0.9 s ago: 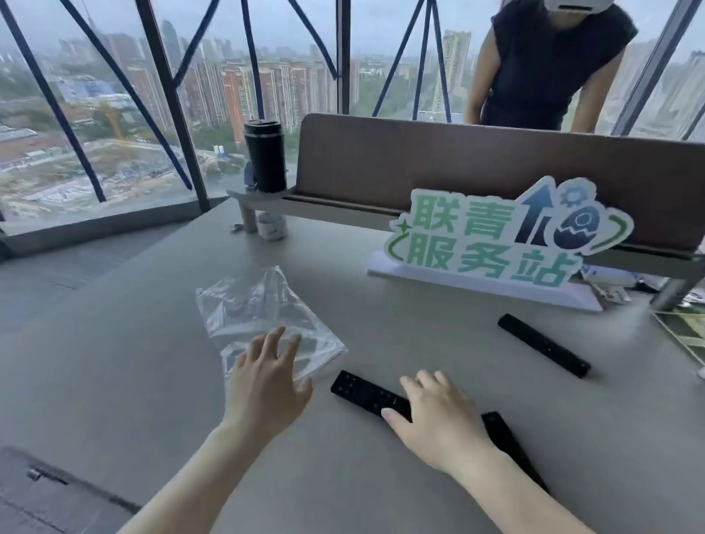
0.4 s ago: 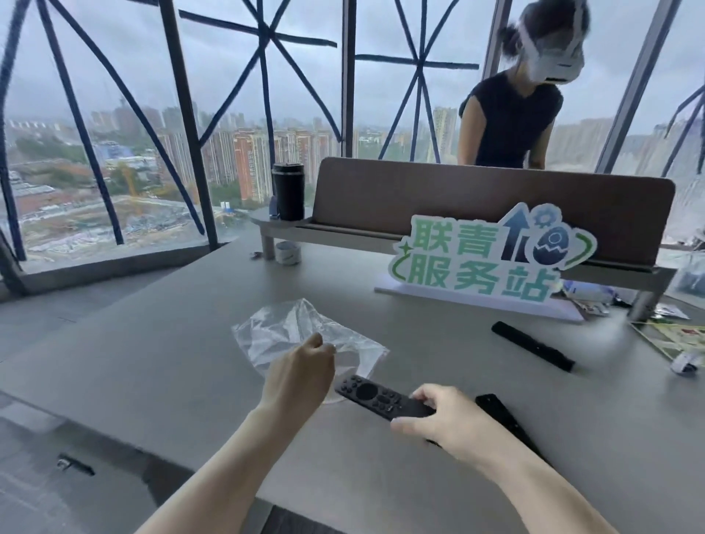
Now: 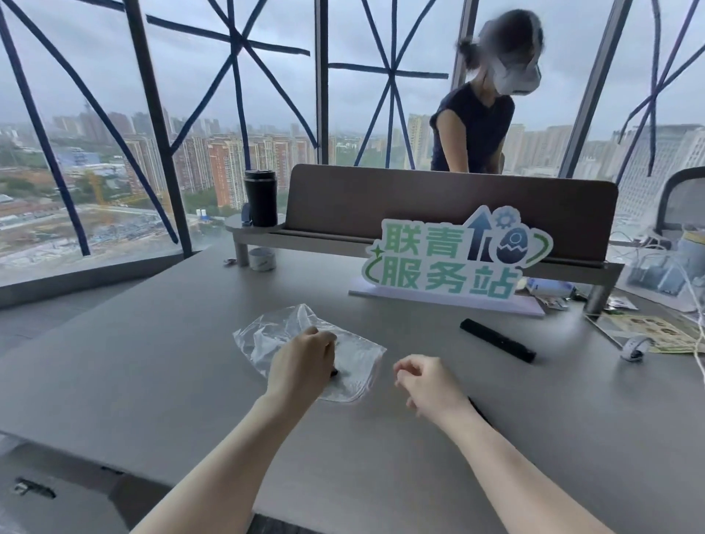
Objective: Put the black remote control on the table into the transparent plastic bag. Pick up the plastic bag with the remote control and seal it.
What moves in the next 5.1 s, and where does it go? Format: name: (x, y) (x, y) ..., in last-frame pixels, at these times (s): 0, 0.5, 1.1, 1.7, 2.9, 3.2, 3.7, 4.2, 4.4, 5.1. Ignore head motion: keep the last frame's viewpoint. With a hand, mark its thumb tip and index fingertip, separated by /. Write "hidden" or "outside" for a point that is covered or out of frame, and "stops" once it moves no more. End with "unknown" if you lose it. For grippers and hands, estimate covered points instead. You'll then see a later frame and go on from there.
transparent plastic zip bag: (306, 350) (320, 358) (340, 362) (335, 368) (336, 371) (364, 333) (420, 365) (454, 364) (449, 353) (439, 349)
black remote control with many buttons: (340, 376) (318, 346) (318, 346) hidden hidden hidden hidden hidden hidden hidden
black remote control: (479, 412) (473, 420) (416, 398) (364, 379) hidden hidden hidden hidden hidden hidden
left hand: (327, 342)/(331, 348) (369, 356)/(375, 349) (387, 345)/(393, 340) (359, 358)/(359, 366) (287, 392)/(300, 373) (307, 242)/(305, 240) (332, 288)/(332, 291) (397, 270)/(401, 279) (403, 252)/(407, 261) (412, 236)/(414, 236)
right hand: (402, 375)/(391, 375) (478, 413)/(492, 429) (514, 362)/(506, 350) (498, 360)/(504, 363) (400, 363)/(392, 357) (434, 240)/(427, 239) (476, 261)/(475, 273) (413, 268)/(411, 269) (417, 252)/(420, 255) (425, 243)/(432, 248)

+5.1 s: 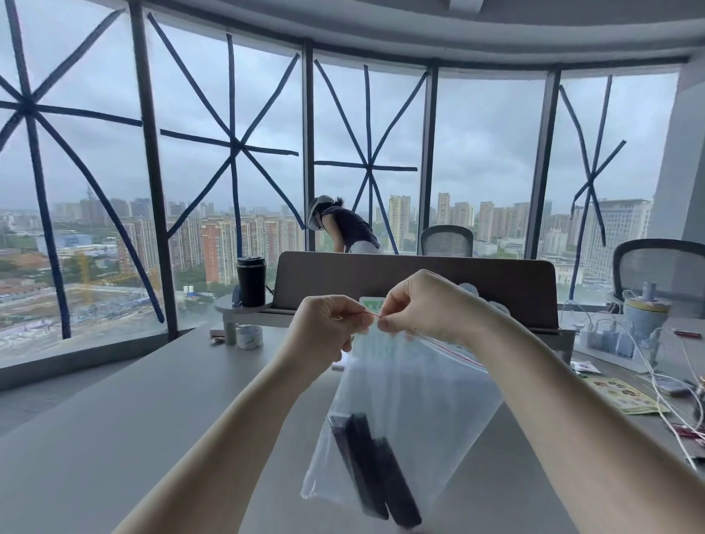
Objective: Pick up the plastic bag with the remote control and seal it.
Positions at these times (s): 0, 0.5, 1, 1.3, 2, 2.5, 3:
transparent plastic zip bag: (397, 413) (386, 416) (384, 417) (367, 411) (308, 406) (291, 406) (264, 347)
left hand: (369, 319)/(371, 318) (362, 317)/(365, 320) (360, 314)/(360, 323) (337, 308)/(341, 315) (265, 304)/(269, 312) (230, 320)/(235, 320) (215, 334)/(219, 336)
right hand: (379, 324)/(383, 329) (371, 324)/(374, 328) (367, 318)/(373, 329) (373, 317)/(374, 329) (395, 344)/(395, 359) (350, 311)/(350, 322) (306, 337)/(305, 344)

